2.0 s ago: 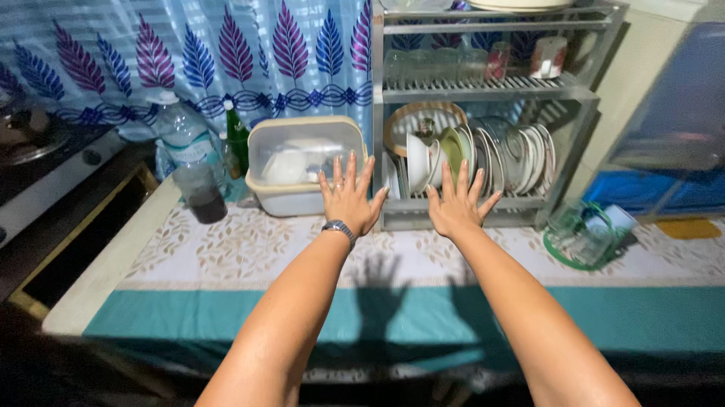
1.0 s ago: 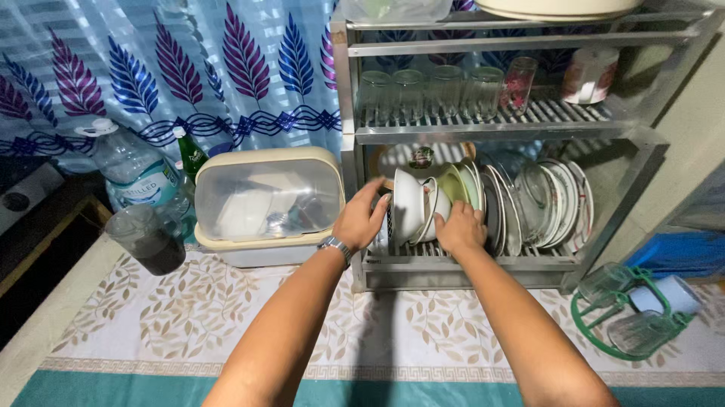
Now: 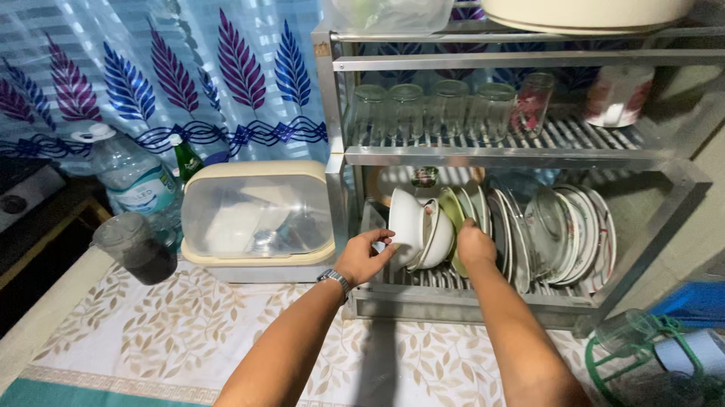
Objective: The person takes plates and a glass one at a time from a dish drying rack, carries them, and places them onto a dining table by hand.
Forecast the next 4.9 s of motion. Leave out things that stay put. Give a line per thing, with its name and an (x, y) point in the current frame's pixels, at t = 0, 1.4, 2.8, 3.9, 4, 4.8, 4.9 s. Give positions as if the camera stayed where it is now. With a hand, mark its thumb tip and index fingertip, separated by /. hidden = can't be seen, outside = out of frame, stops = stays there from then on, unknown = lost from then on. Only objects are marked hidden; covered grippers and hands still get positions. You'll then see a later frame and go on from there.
green plate: (453, 219) (557, 300) hidden hidden hidden hidden hidden
left hand: (395, 249)/(392, 234) (465, 252)/(461, 260) unknown
right hand: (469, 235)/(472, 226) (695, 339)/(687, 348) unknown

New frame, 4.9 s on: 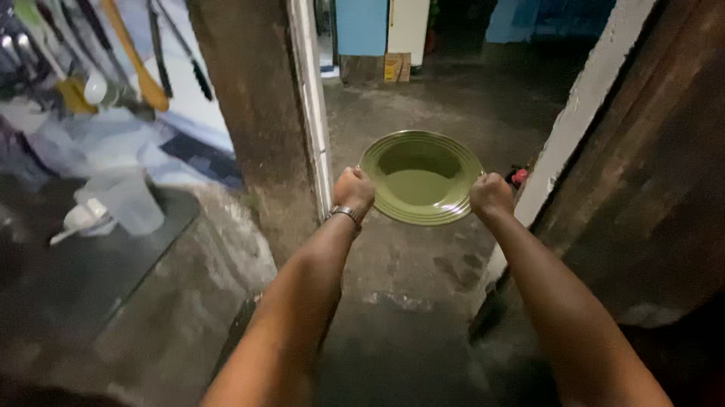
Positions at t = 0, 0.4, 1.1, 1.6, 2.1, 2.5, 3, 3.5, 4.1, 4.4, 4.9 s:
green plate: (421, 177) (437, 153) (452, 114) (435, 78) (427, 67) (421, 61) (407, 60) (399, 50) (390, 36) (384, 29) (378, 22)
left hand: (358, 166)/(357, 178) (386, 140)/(382, 149) (408, 107)/(405, 116) (396, 72)/(395, 80) (395, 62)/(393, 70) (392, 55)/(391, 62) (379, 61)/(378, 66) (376, 50)/(375, 57) (370, 32)/(369, 39) (365, 24)/(364, 32) (362, 17)/(361, 23)
right hand: (483, 174)/(486, 182) (490, 151)/(494, 159) (498, 110)/(496, 119) (473, 73)/(474, 83) (459, 66)/(458, 75) (450, 56)/(451, 64) (430, 51)/(432, 60) (420, 43)/(422, 51) (408, 30)/(410, 37) (401, 25)/(402, 31) (394, 17)/(395, 23)

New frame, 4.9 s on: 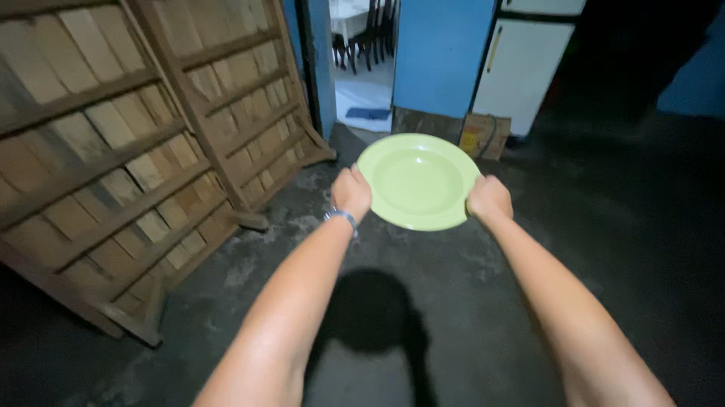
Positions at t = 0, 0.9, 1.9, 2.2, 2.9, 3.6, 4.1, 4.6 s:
green plate: (417, 181) (392, 89) (377, 46) (373, 37) (375, 27) (366, 18) (367, 10) (362, 5)
left hand: (356, 164)/(355, 177) (351, 76)/(350, 90) (351, 35)/(350, 47) (347, 31)/(346, 39) (356, 22)/(353, 25) (348, 19)/(345, 21) (352, 0)/(349, 11) outside/(346, 7)
right hand: (481, 174)/(481, 185) (431, 81)/(434, 92) (403, 41)/(406, 50) (398, 31)/(401, 40) (393, 28)/(397, 32) (384, 24)/(387, 24) (383, 9)/(384, 16) (376, 2)/(379, 8)

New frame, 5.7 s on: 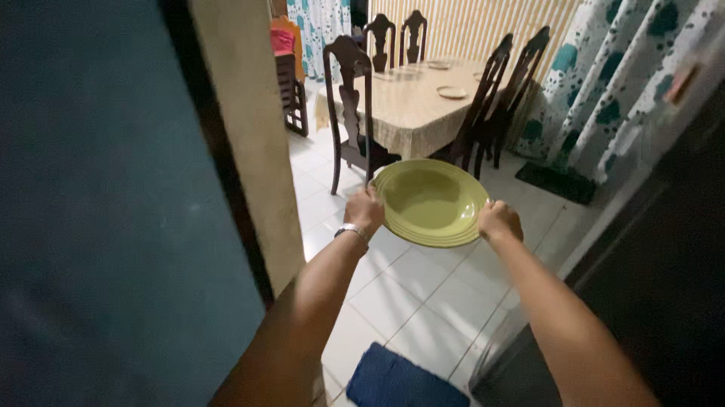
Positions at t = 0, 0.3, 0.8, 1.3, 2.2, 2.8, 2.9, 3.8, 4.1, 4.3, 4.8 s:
green plate: (431, 202) (429, 174) (406, 133) (398, 110) (350, 74) (322, 60) (319, 58) (293, 44) (288, 39) (287, 37) (291, 32)
left hand: (371, 182)/(369, 197) (378, 160)/(375, 173) (364, 120)/(363, 135) (364, 96)/(360, 110) (322, 64)/(321, 76) (295, 51)/(295, 62) (293, 48)/(293, 59) (271, 36)/(270, 45) (267, 30)/(266, 39) (267, 31)/(267, 41) (273, 23)/(273, 32)
right hand: (490, 201)/(494, 210) (480, 170)/(484, 180) (447, 126)/(451, 135) (432, 106)/(435, 115) (378, 70)/(380, 78) (345, 56)/(347, 66) (342, 56)/(344, 64) (312, 41)/(315, 48) (307, 37)/(310, 44) (306, 35)/(309, 42) (308, 31)/(311, 37)

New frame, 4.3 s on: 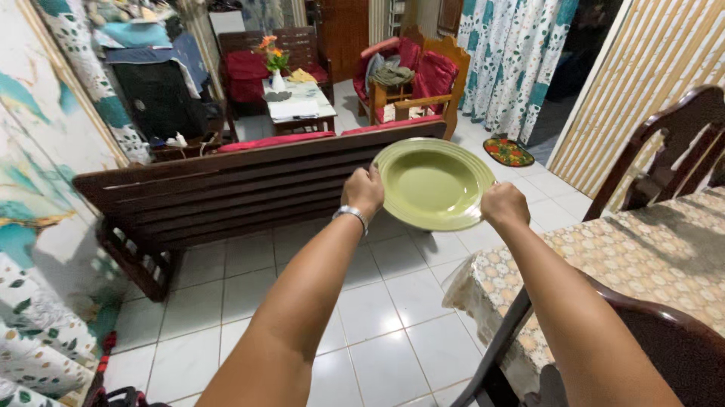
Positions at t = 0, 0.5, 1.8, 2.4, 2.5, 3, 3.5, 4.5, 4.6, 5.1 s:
green plate: (434, 183) (451, 156) (563, 116) (641, 96) (655, 90) outside outside outside outside outside
left hand: (375, 166)/(371, 185) (408, 121)/(404, 139) (517, 70)/(509, 86) (590, 52)/(585, 65) (603, 47)/(595, 61) (679, 34)/(670, 53) outside outside outside outside
right hand: (496, 183)/(497, 196) (502, 144)/(505, 157) (599, 100)/(601, 113) (671, 80)/(673, 93) (683, 77)/(686, 90) outside outside outside outside outside

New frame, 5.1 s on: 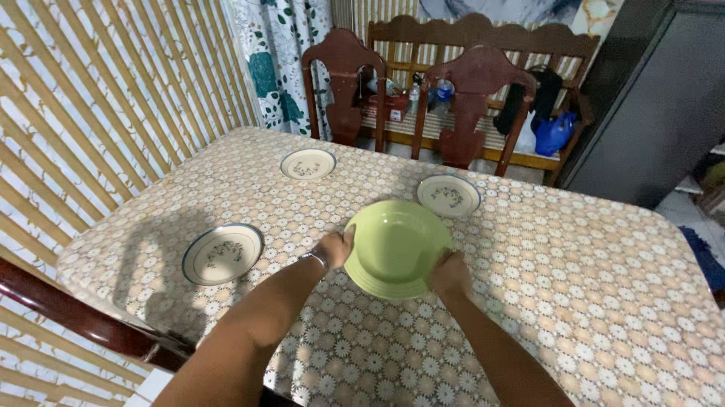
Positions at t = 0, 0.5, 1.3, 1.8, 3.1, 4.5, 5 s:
green plate: (398, 249) (402, 303) (403, 332) (404, 333) outside hidden hidden
left hand: (351, 226)/(341, 240) (368, 286)/(364, 297) (377, 329)/(371, 327) (374, 314)/(368, 330) (722, 286)/(707, 221) outside outside
right hand: (441, 253)/(451, 259) (447, 306)/(451, 310) (458, 333)/(452, 344) (449, 338)/(457, 346) outside unknown

